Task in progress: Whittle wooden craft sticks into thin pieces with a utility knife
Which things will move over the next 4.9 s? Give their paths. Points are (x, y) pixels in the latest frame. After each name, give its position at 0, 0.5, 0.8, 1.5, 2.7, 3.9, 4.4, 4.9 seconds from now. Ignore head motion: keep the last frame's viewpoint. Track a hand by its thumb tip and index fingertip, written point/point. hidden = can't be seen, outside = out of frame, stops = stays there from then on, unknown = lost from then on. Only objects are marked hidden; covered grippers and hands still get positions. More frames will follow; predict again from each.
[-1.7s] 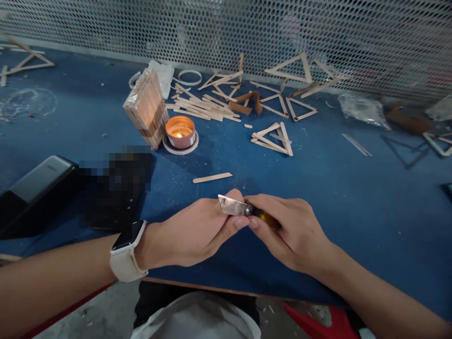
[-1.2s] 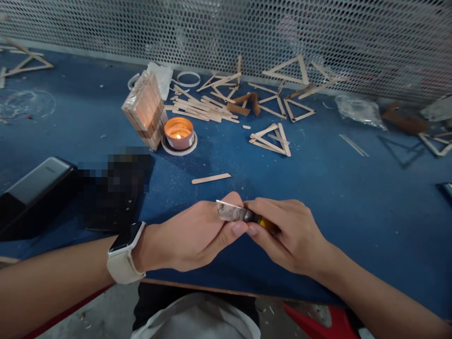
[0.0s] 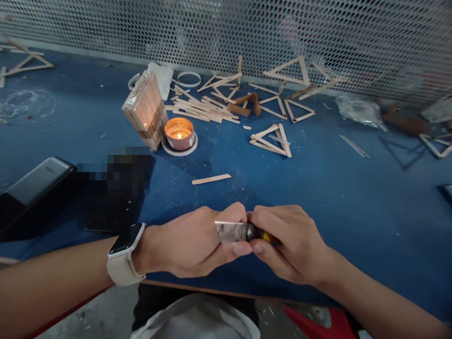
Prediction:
yellow utility knife: (257, 233) (258, 233) (258, 230) (258, 229) (259, 225) (268, 208) (274, 176) (281, 168)
left hand: (252, 247)/(234, 240) (253, 243)/(230, 239) (252, 237)/(233, 242) (247, 234)/(232, 242) (250, 229)/(239, 230) (251, 222)/(238, 225) (242, 210)/(240, 219) (240, 198)/(234, 199)
right hand: (251, 243)/(255, 242) (247, 240)/(249, 237) (246, 235)/(248, 234) (245, 234)/(252, 237) (246, 226)/(254, 233) (254, 207)/(256, 212) (262, 176)/(265, 169) (239, 210)/(237, 203)

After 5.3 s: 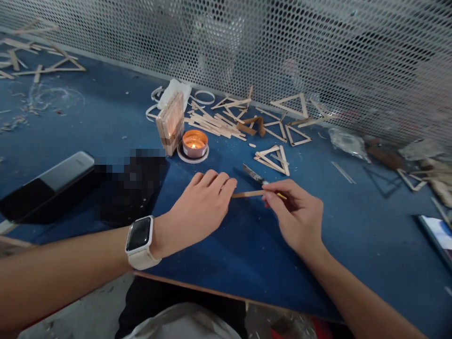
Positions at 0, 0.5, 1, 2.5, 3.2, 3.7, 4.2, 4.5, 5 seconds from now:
wooden craft stick with angled tip: (225, 194) (233, 204) (249, 202) (259, 196) (256, 197) (258, 197) stops
wooden craft stick: (253, 193) (249, 188) (250, 200) (260, 194) (257, 196) (259, 196) (261, 198) stops
left hand: (225, 196)/(234, 188) (223, 194)/(236, 193) (236, 198)/(245, 193) (243, 193)/(246, 197) (247, 199)/(256, 189) (247, 199)/(252, 191) (247, 203)/(249, 195) (247, 202)/(246, 194) (244, 199)/(253, 189)
right hand: (267, 191)/(263, 189) (260, 191)/(259, 187) (250, 208)/(252, 196) (266, 196)/(270, 189) (269, 200)/(275, 195) (270, 201)/(276, 195) (268, 202)/(276, 196) (267, 202)/(275, 196) (266, 205)/(276, 199)

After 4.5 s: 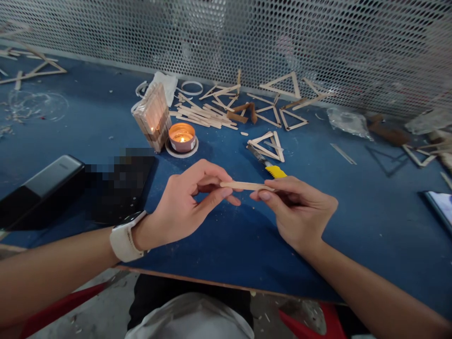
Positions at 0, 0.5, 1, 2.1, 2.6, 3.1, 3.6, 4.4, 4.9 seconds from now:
wooden craft stick with angled tip: (246, 187) (247, 189) (249, 192) (230, 203) (234, 197) (233, 205) (231, 212) (239, 206) (222, 215)
wooden craft stick: (246, 186) (248, 187) (249, 190) (230, 201) (234, 196) (233, 203) (231, 211) (239, 205) (222, 212)
left hand: (231, 192)/(229, 184) (230, 190)/(238, 179) (231, 194)/(239, 183) (233, 189)/(229, 219) (230, 189)/(210, 205) (239, 194)/(229, 220) (239, 203)/(224, 220) (237, 203)/(224, 220) (141, 156)/(128, 153)
right hand: (255, 190)/(262, 184) (254, 194)/(262, 186) (255, 195)/(264, 190) (241, 201)/(242, 198) (243, 197)/(245, 192) (242, 202)/(239, 200) (240, 208)/(235, 210) (234, 207)/(234, 210) (232, 211)/(231, 212)

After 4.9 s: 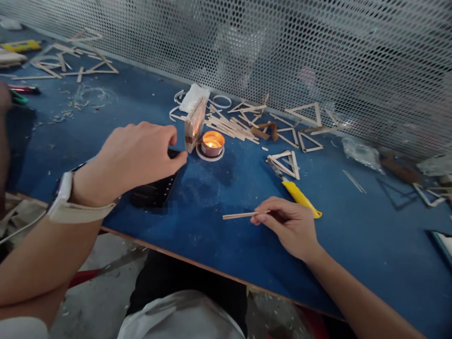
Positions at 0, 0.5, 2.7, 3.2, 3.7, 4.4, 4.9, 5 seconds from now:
left hand: (183, 154)/(170, 149) (177, 164)/(164, 153) unknown

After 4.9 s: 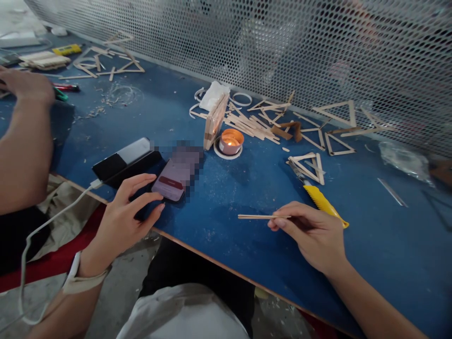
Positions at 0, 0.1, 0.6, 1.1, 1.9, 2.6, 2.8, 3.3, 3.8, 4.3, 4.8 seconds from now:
wooden craft stick with angled tip: (262, 218) (262, 218) (263, 217) (263, 216) (263, 217) (281, 206) (292, 209) (284, 204) (284, 210) stops
wooden craft stick: (262, 217) (262, 217) (263, 215) (263, 214) (263, 215) (281, 205) (292, 208) (285, 203) (284, 209) stops
left hand: (158, 204)/(162, 199) (159, 204)/(164, 197) (167, 202)/(169, 183) (174, 189)/(170, 178) (183, 183)/(179, 166) (266, 214)/(266, 196) (275, 213)/(272, 210) (268, 209)/(266, 209) (274, 217)/(270, 218) (284, 215)/(272, 223) (288, 208)/(276, 223)
right hand: (275, 218)/(274, 218) (275, 218)/(274, 218) (277, 216)/(275, 218) (275, 216)/(274, 218) (275, 216)/(274, 217) (280, 207)/(280, 207) (281, 210)/(282, 209) (280, 205)/(279, 204) (281, 212)/(283, 205) (283, 213)/(284, 209) (283, 213)/(283, 210)

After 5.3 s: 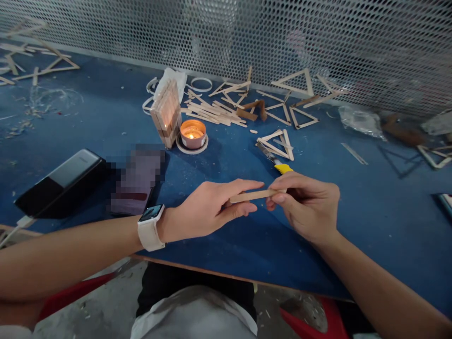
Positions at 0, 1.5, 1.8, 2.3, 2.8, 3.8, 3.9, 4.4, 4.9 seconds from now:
left hand: (254, 205)/(262, 186) (249, 203)/(265, 194) (250, 205)/(263, 194) (254, 210)/(258, 196) (254, 201)/(252, 210) (242, 201)/(239, 209) (240, 204)/(236, 211) (244, 205)/(240, 212) (247, 198)/(241, 212)
right hand: (272, 195)/(271, 189) (263, 203)/(271, 193) (263, 203)/(272, 195) (259, 202)/(263, 197) (252, 204)/(254, 199) (254, 199)/(252, 199) (250, 201)/(248, 203) (256, 200)/(255, 203) (257, 196)/(256, 189)

